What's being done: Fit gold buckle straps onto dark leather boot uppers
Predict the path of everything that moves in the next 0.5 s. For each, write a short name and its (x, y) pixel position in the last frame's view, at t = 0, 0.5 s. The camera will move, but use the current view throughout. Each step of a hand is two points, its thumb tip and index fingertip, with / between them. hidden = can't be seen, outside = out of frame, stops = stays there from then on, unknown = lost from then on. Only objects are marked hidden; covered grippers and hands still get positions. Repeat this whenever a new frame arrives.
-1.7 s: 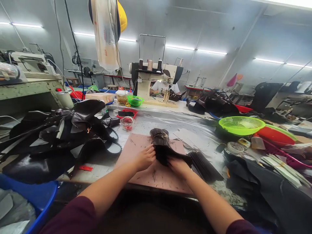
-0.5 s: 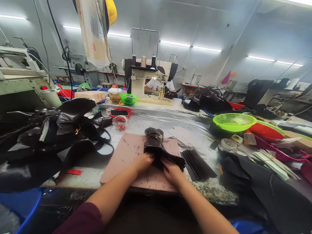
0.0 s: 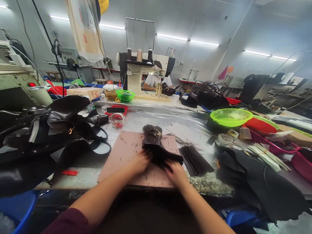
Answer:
left hand: (149, 160)/(154, 157) (160, 163)/(163, 159)
right hand: (166, 167)/(162, 161) (168, 160)/(165, 161)

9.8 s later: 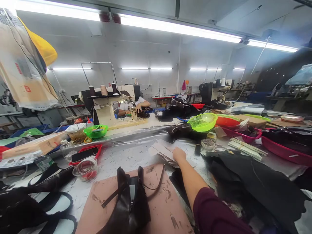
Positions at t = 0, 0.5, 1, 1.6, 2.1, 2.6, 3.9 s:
dark leather boot upper with gold buckle strap: (131, 205) (128, 206) (126, 207) (126, 207) (126, 207) (126, 207) (141, 197)
white paper insert sheet: (163, 150) (165, 153) (169, 151) (189, 144) (180, 197) (179, 232) (142, 228)
right hand: (173, 153)/(175, 151) (171, 147)/(173, 145) (172, 147)/(173, 146) (189, 141)/(188, 143) (208, 215)/(193, 189) unknown

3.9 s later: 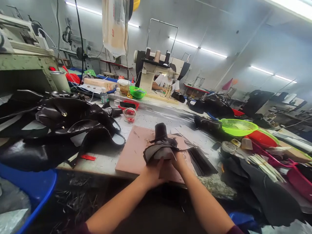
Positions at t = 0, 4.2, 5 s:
dark leather boot upper with gold buckle strap: (160, 144) (161, 134) (163, 135)
right hand: (170, 153)/(166, 142) (173, 150)/(172, 155) (179, 149)/(184, 136)

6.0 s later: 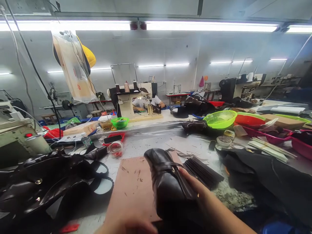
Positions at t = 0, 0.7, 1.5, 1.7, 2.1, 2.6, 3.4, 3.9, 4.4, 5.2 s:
dark leather boot upper with gold buckle strap: (167, 179) (156, 196) (156, 204) (156, 203) (159, 201) (166, 201) (166, 207) stops
left hand: (142, 202)/(143, 192) (155, 198)/(160, 188) (153, 200)/(157, 203) (152, 198)/(157, 202) (158, 202)/(161, 190) (170, 196)/(169, 190) (161, 196)/(162, 192) (158, 198)/(158, 204) (158, 197)/(159, 205) (157, 201)/(158, 192)
right hand: (175, 168)/(169, 178) (169, 198)/(167, 195) (166, 191)/(167, 189) (168, 188)/(168, 187) (163, 201)/(165, 196) (179, 179)/(177, 185) (167, 194)/(168, 194) (164, 191)/(162, 188) (164, 195)/(163, 188) (169, 196)/(168, 199)

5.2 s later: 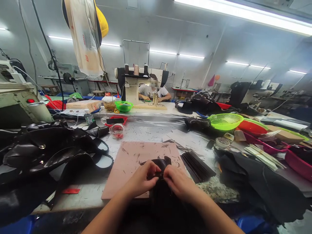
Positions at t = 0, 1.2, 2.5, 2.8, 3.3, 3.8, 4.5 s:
left hand: (155, 181)/(157, 174) (153, 190)/(160, 184) (147, 169)/(153, 171) (145, 171)/(151, 173) (156, 176)/(151, 175) (156, 179)/(158, 182) (155, 181)/(155, 178)
right hand: (167, 179)/(166, 181) (171, 189)/(164, 186) (160, 182)/(165, 180) (161, 183)/(164, 182) (158, 184)/(165, 182) (163, 187)/(163, 182) (161, 186)/(160, 183)

